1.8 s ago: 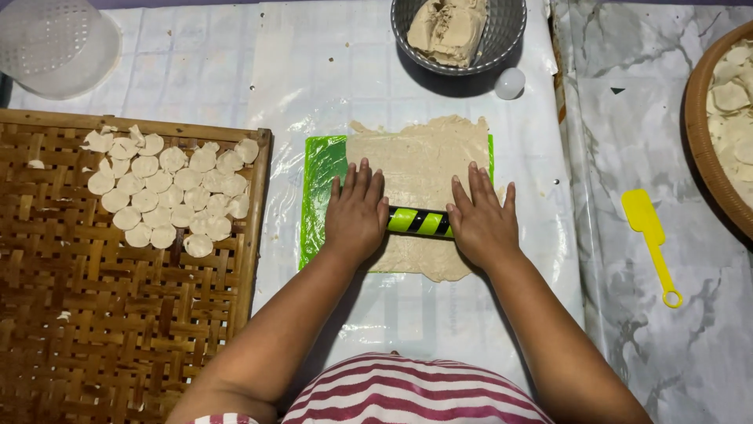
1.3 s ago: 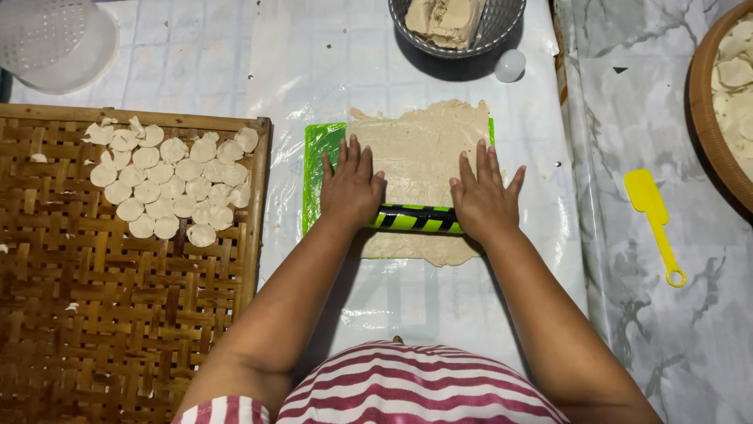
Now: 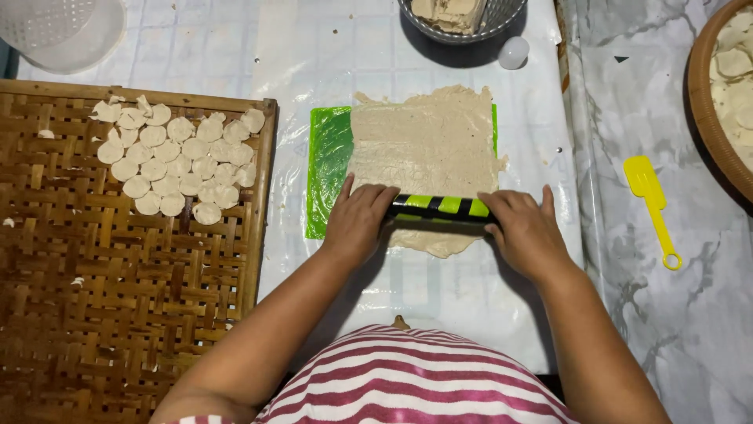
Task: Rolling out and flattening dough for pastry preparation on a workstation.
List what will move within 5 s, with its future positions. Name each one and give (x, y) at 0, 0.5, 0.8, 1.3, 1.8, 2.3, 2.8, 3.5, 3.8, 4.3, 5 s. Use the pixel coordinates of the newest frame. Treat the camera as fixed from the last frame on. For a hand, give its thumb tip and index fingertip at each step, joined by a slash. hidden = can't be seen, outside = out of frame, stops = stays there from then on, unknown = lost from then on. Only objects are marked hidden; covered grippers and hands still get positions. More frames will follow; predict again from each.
green and black striped rolling pin: (440, 208) (450, 208) (447, 230) (463, 205) (547, 122) (532, 133) stops
yellow plastic spatula: (652, 207) (652, 207) (652, 207) (652, 207) (652, 207) (639, 194) (433, 224) (444, 239) (502, 240) (542, 265) (405, 255)
left hand: (385, 216)/(395, 186) (425, 174)/(409, 144) (422, 218)/(408, 182) (401, 237)/(395, 198) (318, 197)/(301, 172) (308, 195)/(298, 173) (302, 192)/(297, 173) stops
right hand: (488, 228)/(482, 193) (486, 174)/(488, 150) (474, 224)/(481, 188) (498, 255)/(507, 217) (545, 173)/(574, 162) (635, 215)/(648, 204) (426, 233)/(431, 227) (436, 244)/(432, 236) (497, 244)/(489, 234) (541, 262)/(546, 262) (404, 254)/(414, 253)

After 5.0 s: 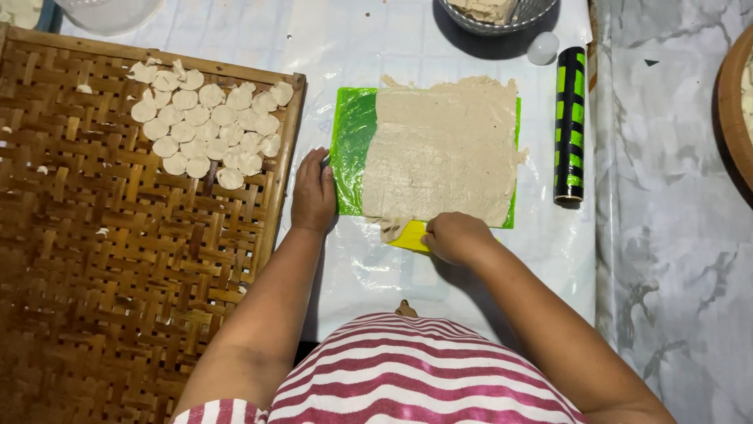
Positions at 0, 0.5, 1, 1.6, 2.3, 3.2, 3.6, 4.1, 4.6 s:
yellow plastic spatula: (428, 239) (404, 165) (414, 155) (455, 80) (547, 86) (536, 60) (537, 91) (540, 86) (552, 87)
right hand: (425, 240)/(433, 240) (409, 189)/(404, 169) (416, 170)/(415, 159) (452, 92)/(454, 86) (551, 94)/(540, 93) (532, 67)/(533, 67) (535, 97)/(534, 88) (539, 93)/(540, 84) (549, 86)/(542, 90)

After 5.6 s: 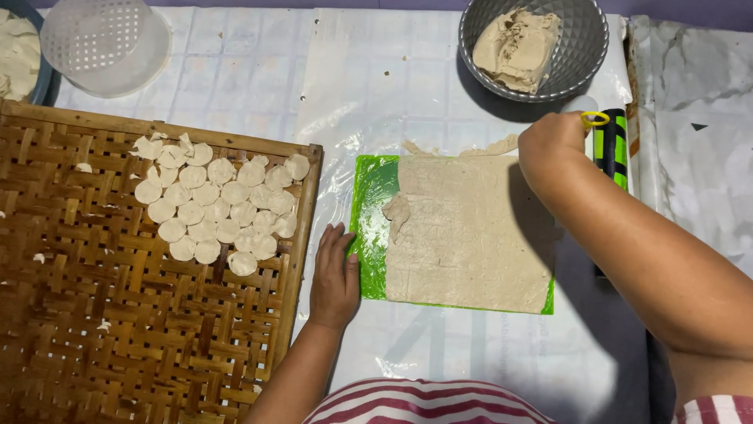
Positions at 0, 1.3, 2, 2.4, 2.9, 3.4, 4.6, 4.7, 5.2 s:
green and black striped rolling pin: (613, 183) (613, 183) (613, 183) (613, 183) (616, 202) (425, 231) (414, 169) (416, 165) (419, 158)
yellow plastic spatula: (569, 127) (435, 139) (420, 233) (514, 284) (495, 265) stops
left hand: (353, 252)/(351, 233) (350, 252)/(351, 235) (350, 254)/(349, 233) (348, 252)/(347, 231) (338, 251)/(338, 228) (358, 200)/(357, 170) (363, 99)/(358, 83) (367, 116)/(370, 107) (387, 179)/(388, 141)
right hand: (545, 153)/(546, 146) (430, 143)/(438, 137) (428, 246)/(419, 214) (520, 297)/(515, 263) (594, 228)/(635, 208) (453, 245)/(446, 207) (443, 131)/(446, 138) (435, 172)/(438, 157) (448, 188)/(449, 156)

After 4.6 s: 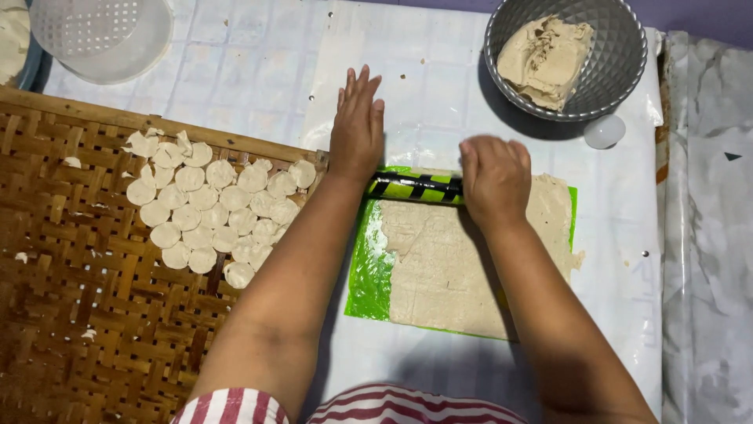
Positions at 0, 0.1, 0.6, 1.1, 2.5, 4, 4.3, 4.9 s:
green and black striped rolling pin: (433, 190) (437, 190) (439, 180) (434, 210) (431, 302) (507, 202) (505, 190) (497, 156)
left hand: (382, 104)/(377, 85) (385, 124)/(388, 113) (401, 192)/(405, 151) (408, 162)/(392, 126) (372, 321)/(377, 283) (470, 210)/(457, 169) (476, 176)/(456, 146) (477, 106)/(453, 79)
right hand: (464, 145)/(465, 151) (452, 188)/(456, 172) (464, 206)/(468, 172) (465, 179)/(469, 152) (466, 337)/(460, 300) (538, 210)/(560, 188) (535, 179)/(556, 162) (544, 180)/(551, 149)

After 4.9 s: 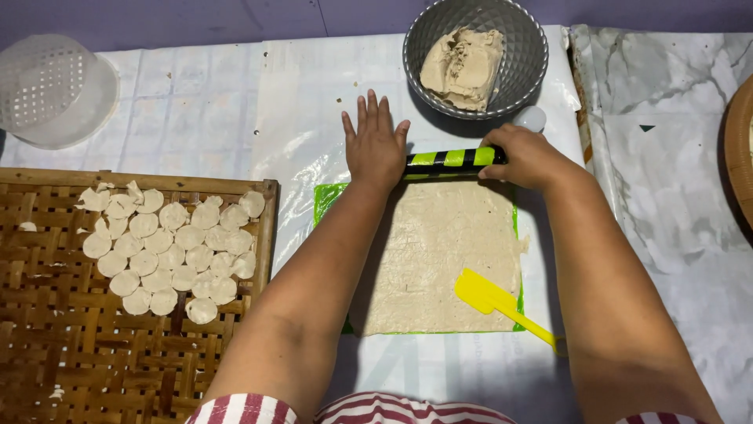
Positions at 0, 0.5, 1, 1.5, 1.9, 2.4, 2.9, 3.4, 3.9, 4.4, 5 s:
green and black striped rolling pin: (438, 163) (448, 244) (452, 216) (465, 214) (465, 221) (452, 242) (456, 259) (452, 293) (456, 320) (465, 360) (393, 216)
yellow plastic spatula: (508, 309) (508, 309) (508, 309) (548, 283) (575, 284) (575, 284) (575, 284) (575, 284) (575, 284) (571, 268) (515, 326)
left hand: (407, 120)/(383, 98) (419, 250)/(410, 212) (427, 182)/(416, 158) (426, 180)/(413, 155) (420, 186)/(407, 147) (417, 224)/(412, 188) (423, 202)/(411, 170) (411, 269)/(407, 234) (406, 333)/(405, 292) (420, 363)/(420, 329) (374, 258)/(349, 225)
right hand: (483, 179)/(484, 149) (491, 271)/(496, 242) (503, 201)/(525, 176) (552, 319)/(567, 320) (549, 204)/(562, 195) (482, 232)/(497, 202) (506, 211)/(525, 182) (493, 278)/(504, 245) (489, 338)/(511, 301) (568, 285)/(589, 262) (504, 327)/(509, 320)

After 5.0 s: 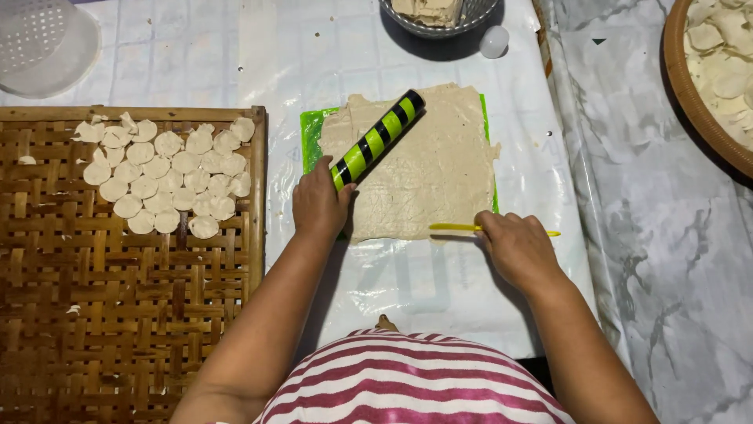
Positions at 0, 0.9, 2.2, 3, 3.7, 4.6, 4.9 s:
green and black striped rolling pin: (369, 147) (368, 147) (369, 147) (332, 148) (397, 203) stops
yellow plastic spatula: (486, 230) (518, 229) (452, 234) (495, 160) (440, 96) (509, 88) (442, 94)
left hand: (355, 188)/(329, 159) (342, 197)/(316, 167) (351, 198)/(335, 168) (321, 203)/(296, 176) (362, 227)/(360, 192) stops
right hand: (478, 235)/(481, 230) (511, 236)/(508, 227) (450, 238)/(452, 237) (495, 170)/(480, 152) (433, 109)/(433, 104) (498, 89)/(503, 91) (433, 96)/(439, 95)

